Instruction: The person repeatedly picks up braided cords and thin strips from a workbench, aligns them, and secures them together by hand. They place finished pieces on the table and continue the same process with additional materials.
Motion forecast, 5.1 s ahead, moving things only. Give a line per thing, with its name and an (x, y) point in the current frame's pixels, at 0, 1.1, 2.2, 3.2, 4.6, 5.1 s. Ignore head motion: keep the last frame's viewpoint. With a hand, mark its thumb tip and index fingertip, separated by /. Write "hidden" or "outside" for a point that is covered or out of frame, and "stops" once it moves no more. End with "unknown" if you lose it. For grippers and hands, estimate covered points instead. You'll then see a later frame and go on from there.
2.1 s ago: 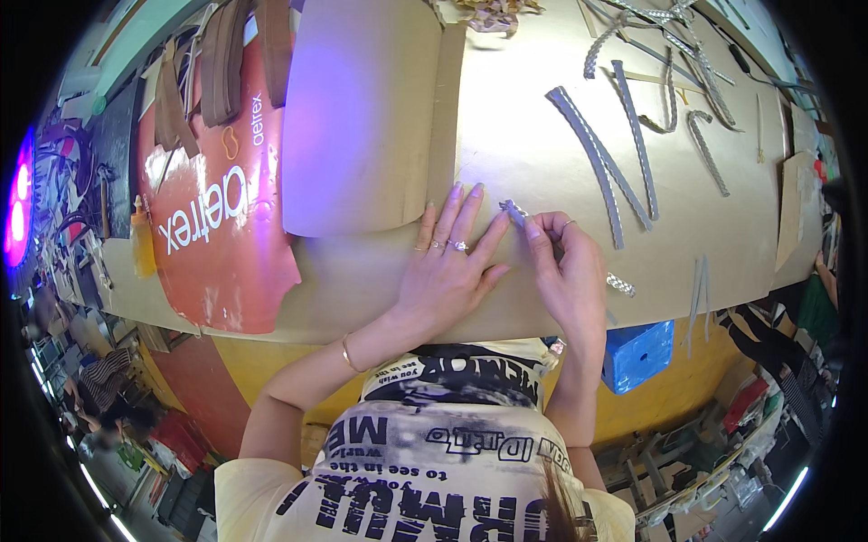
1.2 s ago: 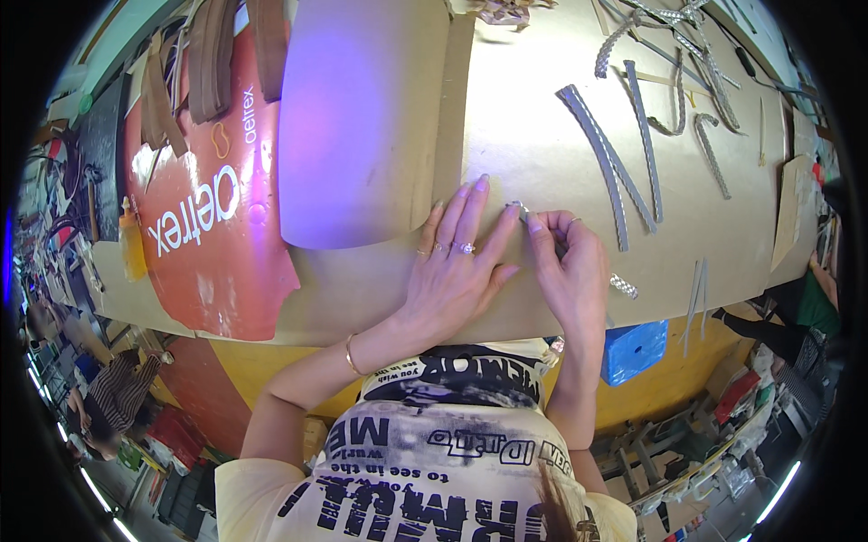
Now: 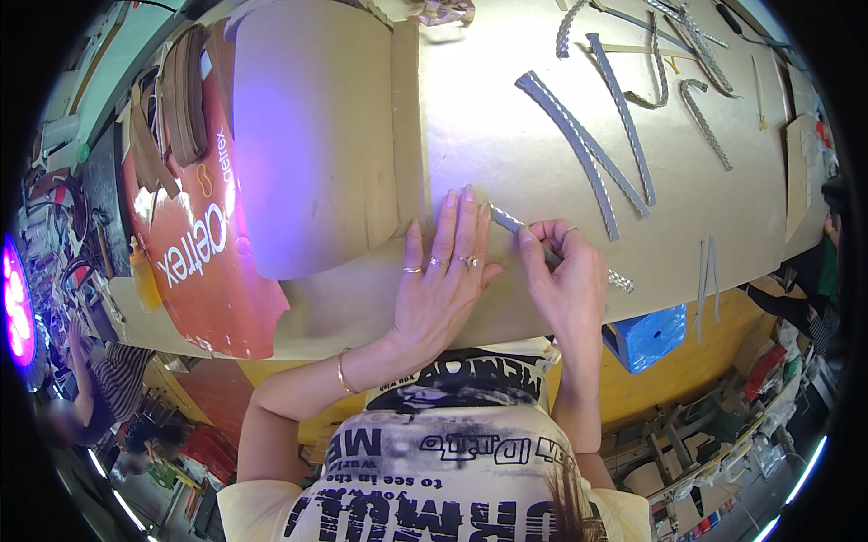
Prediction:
left hand: (483, 267)/(478, 207) (505, 284)/(520, 235) (505, 279)/(521, 240) (499, 292)/(518, 243) (521, 282)/(526, 223) (516, 288)/(531, 228)
right hand: (528, 231)/(531, 238) (545, 233)/(548, 243) (547, 235)/(550, 241) (540, 241)/(547, 244) (562, 242)/(567, 249) (570, 249)/(572, 257)

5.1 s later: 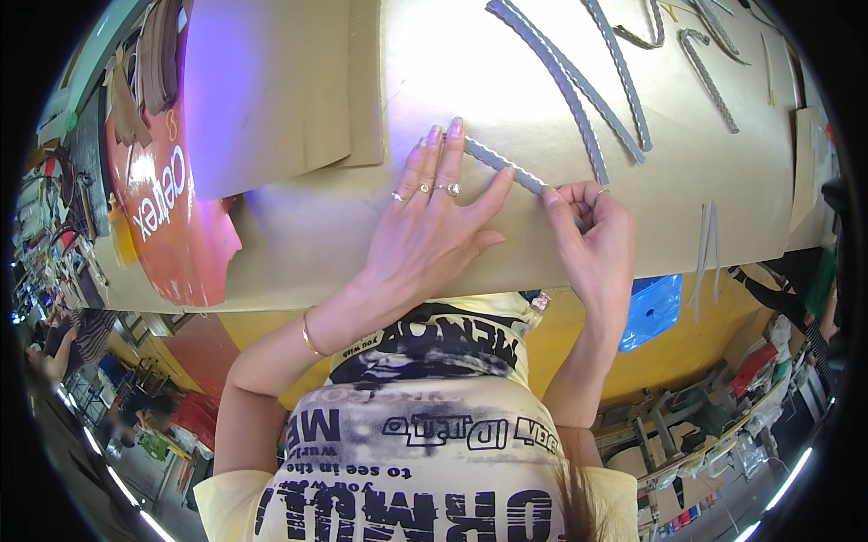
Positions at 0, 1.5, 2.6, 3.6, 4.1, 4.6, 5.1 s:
left hand: (492, 238)/(509, 169) (512, 257)/(531, 190) (513, 260)/(540, 200) (520, 266)/(515, 175) (524, 268)/(536, 189) (528, 271)/(544, 195) (535, 272)/(560, 203)
right hand: (554, 195)/(557, 206) (550, 193)/(558, 212) (562, 187)/(564, 208) (559, 196)/(567, 211) (565, 200)/(573, 216) (584, 212)/(585, 224) (580, 206)/(584, 222)

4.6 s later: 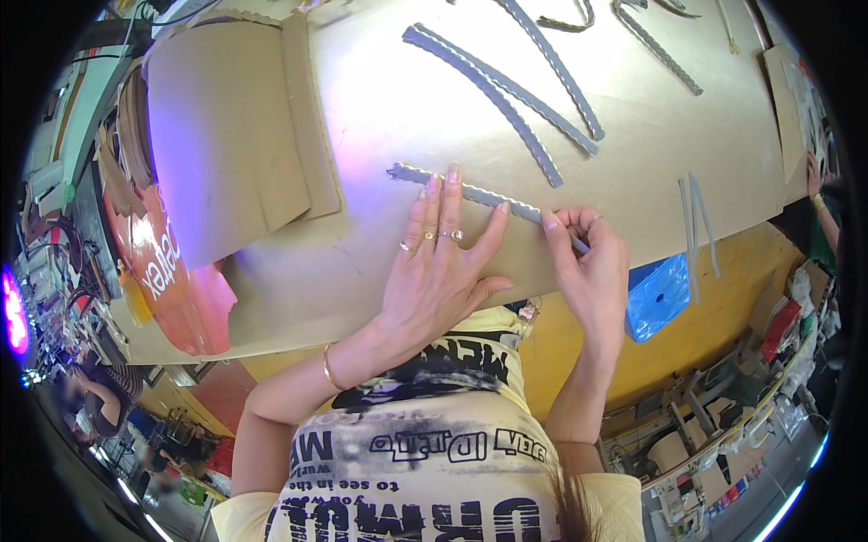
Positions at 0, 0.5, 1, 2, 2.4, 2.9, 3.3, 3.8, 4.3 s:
left hand: (506, 283)/(506, 207) (514, 283)/(523, 211) (513, 286)/(526, 216) (530, 289)/(538, 219) (530, 289)/(538, 222) unknown
right hand: (550, 215)/(555, 227) (544, 211)/(554, 225) (563, 223)/(571, 235) (567, 201)/(568, 220) (564, 218)/(573, 230) (560, 217)/(573, 232) (560, 215)/(571, 233) (557, 218)/(570, 232) (564, 217)/(576, 230)

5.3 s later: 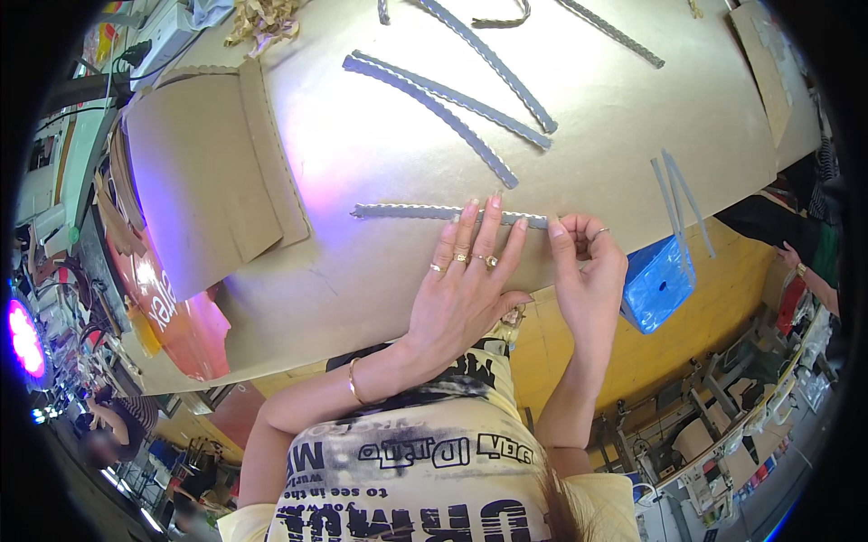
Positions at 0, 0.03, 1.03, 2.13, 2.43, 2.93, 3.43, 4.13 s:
silver braided cord with grey backing strip: (464, 214) (464, 213) (465, 209) (462, 203) (463, 199) (480, 201) (328, 73) (139, 165)
right hand: (557, 220)/(560, 227) (558, 222)/(560, 229) (566, 217)/(566, 224) (508, 249)/(542, 202) (513, 242)/(547, 201) (537, 216)/(563, 183) (336, 59)/(351, 8) (108, 126)/(121, 114)

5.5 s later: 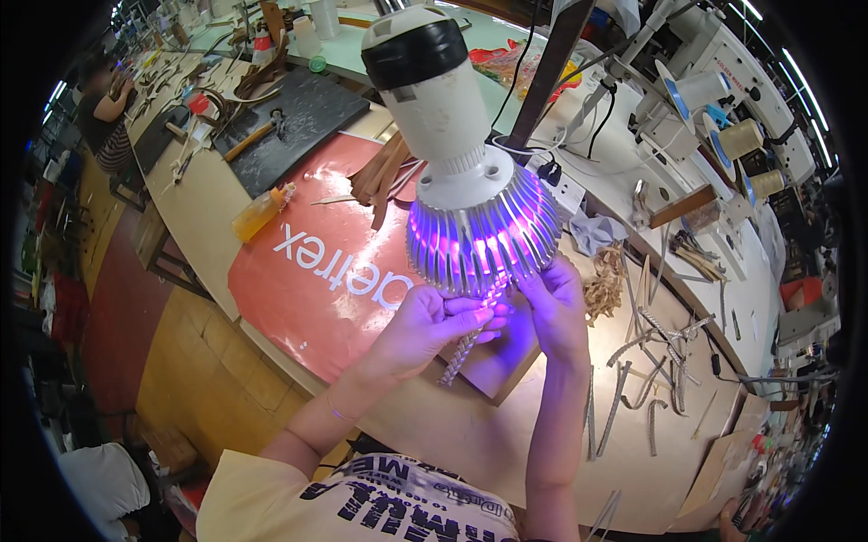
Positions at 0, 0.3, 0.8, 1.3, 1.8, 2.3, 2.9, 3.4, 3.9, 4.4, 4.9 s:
silver braided cord with grey backing strip: (486, 306) (482, 310) (475, 313) (500, 308) (549, 332) (531, 322) (525, 350) (608, 466) (596, 418) stops
silver braided cord: (684, 375) (684, 375) (684, 375) (684, 375) (684, 375) (684, 375) (684, 375) (684, 375) (684, 375) (684, 375) (683, 357)
left hand: (487, 315)/(494, 294) (471, 315)/(490, 308) (462, 310)/(480, 318) (491, 339)/(491, 330) (496, 334)/(507, 327) (514, 353)/(515, 335) (516, 373)/(521, 354) (512, 468)/(522, 456) (507, 450)/(520, 443) (519, 453)/(536, 449) (508, 452)/(524, 445)
right hand: (515, 260)/(499, 251) (507, 257)/(496, 253) (496, 254)/(483, 244) (512, 268)/(501, 241) (546, 345)/(538, 319) (537, 306)/(535, 305) (529, 310)/(516, 312) (613, 452)/(608, 451) (640, 417)/(648, 413) (649, 420)/(653, 418) (667, 377)/(670, 378)

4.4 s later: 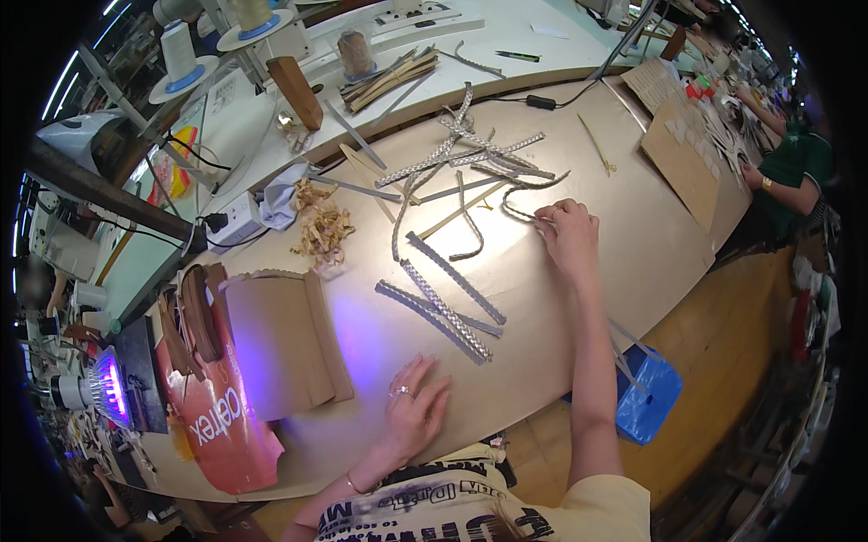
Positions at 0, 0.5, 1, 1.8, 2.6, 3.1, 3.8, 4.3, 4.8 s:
silver braided cord: (498, 153) (486, 146) (506, 137) (388, 390) (434, 374) stops
thin grey strip: (620, 358) (620, 358) (620, 358) (620, 358) (620, 358) (607, 340) (601, 337) (608, 332) (621, 350)
left hand: (442, 396)/(445, 381) (438, 401)/(438, 386) (430, 399)/(429, 383) (363, 365)/(378, 348) (447, 414)/(436, 372) stops
right hand: (539, 223)/(542, 215) (510, 172)/(517, 167) (504, 136)/(511, 134) (476, 400)/(467, 387) (528, 394)/(509, 378) (606, 344)/(618, 336) (598, 324)/(604, 320) (602, 323)/(608, 322) (628, 373)/(635, 367)

